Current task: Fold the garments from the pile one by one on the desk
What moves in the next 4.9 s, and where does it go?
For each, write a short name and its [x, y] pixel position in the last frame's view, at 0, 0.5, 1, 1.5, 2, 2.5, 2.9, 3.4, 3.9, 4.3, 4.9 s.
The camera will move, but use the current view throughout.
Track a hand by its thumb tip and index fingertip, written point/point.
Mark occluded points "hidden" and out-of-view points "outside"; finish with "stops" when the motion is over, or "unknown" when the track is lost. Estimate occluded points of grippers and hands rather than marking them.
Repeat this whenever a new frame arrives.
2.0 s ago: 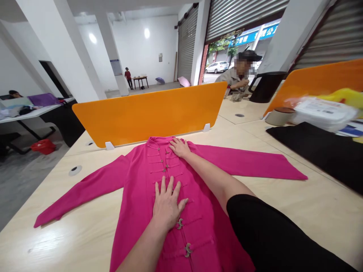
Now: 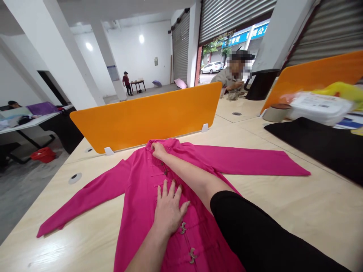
pink long-sleeved buttoned shirt: [177, 201] [177, 201] [177, 202] [178, 200] [176, 209] [176, 204] [173, 202] [183, 210] [181, 213] [185, 218] [181, 213]
right hand: [156, 151]/[152, 149] [170, 134]/[171, 137] [165, 136]/[162, 136] [165, 145]/[167, 140] [160, 161]/[159, 153] [217, 148]/[215, 145] [207, 148]/[208, 142] [237, 204]/[229, 186] [235, 228]/[224, 203] [196, 216]/[187, 191] [173, 241]/[164, 211]

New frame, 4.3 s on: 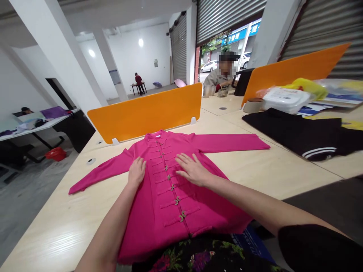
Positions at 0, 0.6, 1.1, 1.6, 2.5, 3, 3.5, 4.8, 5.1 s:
left hand: [144, 163]/[142, 159] [116, 167]/[113, 163] [148, 151]/[143, 147] [150, 159]/[147, 152] [168, 183]/[164, 171] [174, 193]/[172, 175] [175, 195]/[174, 178] [171, 189]/[171, 176] [175, 193]/[172, 176]
right hand: [176, 174]/[172, 162] [162, 191]/[157, 177] [162, 192]/[157, 179] [162, 191]/[156, 178] [166, 149]/[165, 149] [160, 140]/[160, 140] [154, 140]/[156, 139] [214, 184]/[208, 178] [218, 197]/[215, 192]

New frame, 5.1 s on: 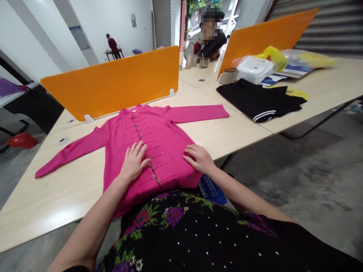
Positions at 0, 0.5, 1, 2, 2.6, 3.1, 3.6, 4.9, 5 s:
left hand: [149, 159]/[147, 146] [162, 178]/[163, 160] [152, 157]/[151, 146] [153, 157]/[152, 147] [133, 144]/[136, 144] [80, 149]/[80, 150] [91, 127]/[84, 125] [115, 139]/[115, 140] [114, 135]/[113, 136]
right hand: [184, 157]/[182, 154] [183, 154]/[181, 152] [209, 105]/[211, 108] [151, 131]/[151, 125] [154, 127]/[153, 122] [150, 136]/[148, 129] [149, 135]/[147, 128] [157, 118]/[160, 124] [158, 119]/[160, 124]

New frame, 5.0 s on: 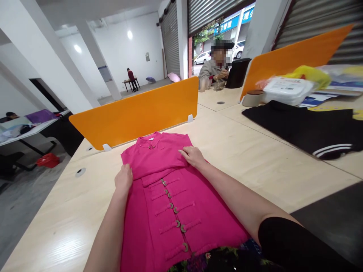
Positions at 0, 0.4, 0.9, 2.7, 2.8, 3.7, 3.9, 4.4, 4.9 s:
pink long-sleeved buttoned shirt: [168, 192] [166, 187] [166, 189] [168, 192] [169, 191] [172, 202] [175, 220] [169, 216] [159, 168]
left hand: [131, 168]/[130, 168] [132, 158]/[130, 156] [128, 157]/[128, 158] unknown
right hand: [180, 150]/[183, 155] [178, 158]/[179, 154] [178, 158]/[179, 154] [319, 216]/[313, 215] [272, 243]/[261, 224] [260, 262]/[241, 232] [314, 266]/[278, 239] [249, 216]/[232, 209] [188, 146]/[185, 147]

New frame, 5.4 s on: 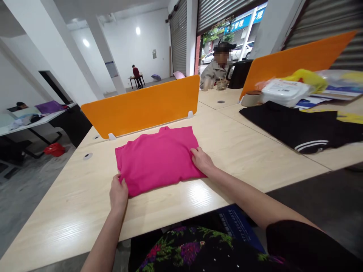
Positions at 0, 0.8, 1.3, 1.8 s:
pink long-sleeved buttoned shirt: [159, 160] [166, 179] [164, 182] [160, 185]
left hand: [124, 180]/[121, 175] [131, 164]/[128, 161] [119, 157]/[120, 159] [129, 150]/[129, 151]
right hand: [195, 156]/[191, 152] [158, 171]/[156, 161] [160, 170]/[157, 162] unknown

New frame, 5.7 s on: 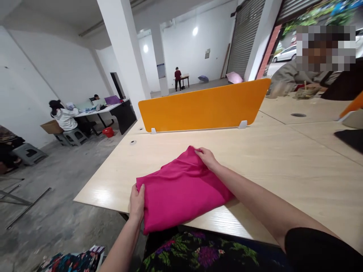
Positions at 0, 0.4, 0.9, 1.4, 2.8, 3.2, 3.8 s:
pink long-sleeved buttoned shirt: [180, 190] [183, 190] [189, 190] [179, 208] outside hidden hidden
right hand: [197, 153]/[193, 154] [194, 155]/[194, 147] [199, 166]/[198, 160] [199, 196]/[196, 191] [221, 183]/[222, 182] [233, 181]/[240, 190] outside

